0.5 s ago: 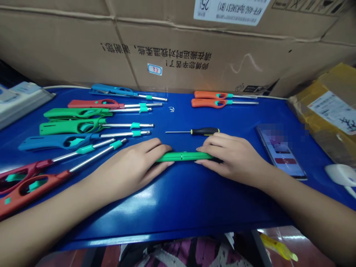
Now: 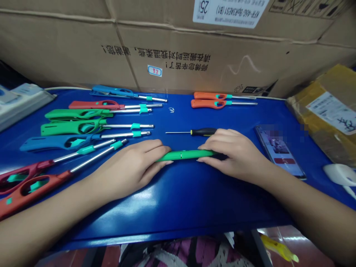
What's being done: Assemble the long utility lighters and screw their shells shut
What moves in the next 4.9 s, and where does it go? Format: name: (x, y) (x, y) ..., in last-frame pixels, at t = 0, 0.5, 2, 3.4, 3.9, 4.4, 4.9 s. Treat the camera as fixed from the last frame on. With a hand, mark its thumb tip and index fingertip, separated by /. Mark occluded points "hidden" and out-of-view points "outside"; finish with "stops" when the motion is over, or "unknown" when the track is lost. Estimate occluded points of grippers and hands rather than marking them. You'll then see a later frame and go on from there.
green long utility lighter: (186, 154) (185, 156) (186, 163) (186, 156) (183, 147) (187, 152) (188, 156)
left hand: (169, 161)/(171, 155) (172, 164)/(174, 160) (180, 170)/(189, 159) (174, 164)/(179, 156) (171, 144)/(171, 147) (174, 154)/(177, 141) (179, 162)/(181, 152)
right hand: (199, 159)/(199, 153) (202, 154)/(202, 153) (193, 168)/(187, 159) (198, 156)/(205, 159) (199, 151)/(196, 142) (196, 161)/(197, 149) (191, 166)/(193, 154)

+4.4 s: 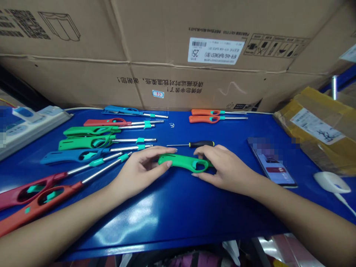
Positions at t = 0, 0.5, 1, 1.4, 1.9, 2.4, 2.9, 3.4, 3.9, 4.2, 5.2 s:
green long utility lighter: (186, 162) (187, 167) (189, 166) (187, 168) (186, 170) (187, 171) (189, 167) (189, 161) (187, 157) (185, 156) (188, 161)
left hand: (175, 164)/(177, 153) (180, 171)/(181, 163) (180, 173)/(183, 165) (182, 177)/(188, 169) (182, 179)/(190, 170) (184, 181)/(191, 172) (178, 175)/(186, 167) (174, 170)/(182, 160) (169, 165)/(176, 156) (168, 149)/(168, 148) (176, 163)/(172, 159)
right hand: (195, 171)/(196, 159) (191, 176)/(192, 165) (194, 168)/(198, 170) (190, 171)/(189, 169) (189, 173)/(188, 169) (186, 175)/(190, 171) (189, 172)/(192, 165) (197, 162)/(201, 162) (201, 157)/(204, 158) (198, 157)/(200, 153) (195, 167)/(189, 156)

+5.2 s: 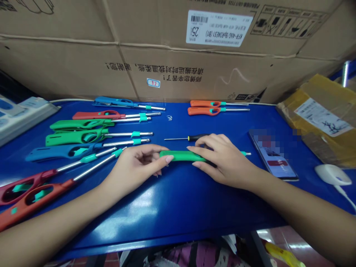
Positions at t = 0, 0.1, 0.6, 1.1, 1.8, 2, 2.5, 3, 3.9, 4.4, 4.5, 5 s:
green long utility lighter: (186, 156) (187, 157) (190, 162) (189, 163) (191, 164) (194, 166) (194, 170) stops
black and yellow screwdriver: (191, 139) (191, 139) (195, 136) (193, 133) (201, 122) (210, 108) (206, 124) (203, 134) (196, 142) (191, 156) stops
tiny silver screw: hidden hidden hidden hidden (172, 108) (169, 105) (167, 153) (168, 161) (166, 164) (158, 180) stops
left hand: (174, 158)/(170, 154) (174, 161)/(170, 154) (175, 171)/(174, 162) (172, 174)/(174, 161) (172, 174)/(175, 162) (175, 177)/(178, 164) (177, 173)/(177, 156) (171, 162)/(174, 164) (170, 166)/(173, 168) (179, 185)/(181, 165) (178, 184)/(181, 166) (175, 181)/(181, 167)
right hand: (194, 162)/(188, 151) (202, 150)/(193, 144) (202, 142)/(199, 138) (200, 138)/(197, 136) (209, 130)/(211, 125) (226, 109)/(227, 106) (223, 87)/(215, 111) (218, 104)/(211, 122) (197, 126)/(201, 123) (193, 143)/(195, 142) (189, 146)/(193, 145) (189, 151)/(193, 148)

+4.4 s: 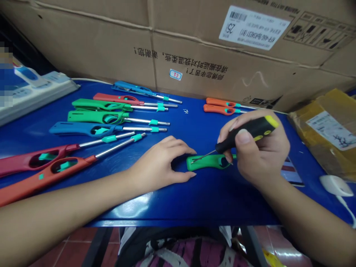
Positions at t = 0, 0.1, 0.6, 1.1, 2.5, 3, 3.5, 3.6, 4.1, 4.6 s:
green long utility lighter: (211, 161) (211, 161) (211, 161) (211, 161) (212, 161) (212, 161) (197, 165) (194, 166) (209, 162) (209, 162)
black and yellow screwdriver: (229, 143) (226, 144) (226, 145) (225, 144) (213, 132) (219, 140) (218, 157) (222, 147) (227, 137) (225, 135)
right hand: (235, 130)/(234, 131) (230, 133)/(231, 133) (227, 139)/(228, 137) (222, 138)/(224, 134) (215, 132)/(202, 127) (212, 142)/(214, 143) (200, 160)/(211, 167) (201, 149)/(212, 156) (208, 134)/(222, 141) (201, 138)/(223, 143)

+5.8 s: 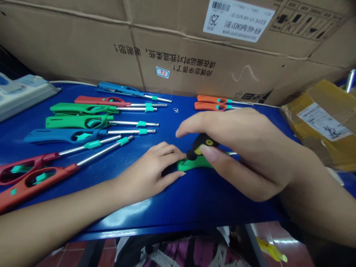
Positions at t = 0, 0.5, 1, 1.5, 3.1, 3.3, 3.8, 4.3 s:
green long utility lighter: (200, 162) (201, 162) (186, 167) (185, 167) (193, 165) (184, 169) (184, 168) hidden
black and yellow screwdriver: (200, 145) (199, 142) (201, 149) (205, 147) (196, 149) (198, 151) (199, 148) (199, 153)
right hand: (199, 150)/(189, 148) (198, 150)/(187, 144) (183, 158)/(185, 150) (178, 154)/(195, 145) (199, 154)/(181, 159) (176, 160)/(182, 152) (176, 157)/(187, 143) (177, 165)/(187, 151)

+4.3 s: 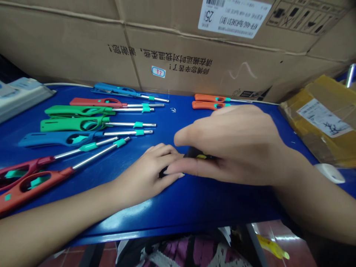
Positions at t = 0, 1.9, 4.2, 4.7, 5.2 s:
black and yellow screwdriver: (195, 154) (187, 158) (192, 158) (198, 153) (192, 155)
left hand: (184, 170)/(186, 165) (186, 170)/(184, 170) (184, 171)/(181, 171) (185, 170)/(187, 167) (185, 171)/(185, 169)
right hand: (171, 167)/(183, 152) (184, 164)/(171, 162) (178, 160)/(188, 156) (185, 159)/(192, 160) (190, 160)/(182, 160)

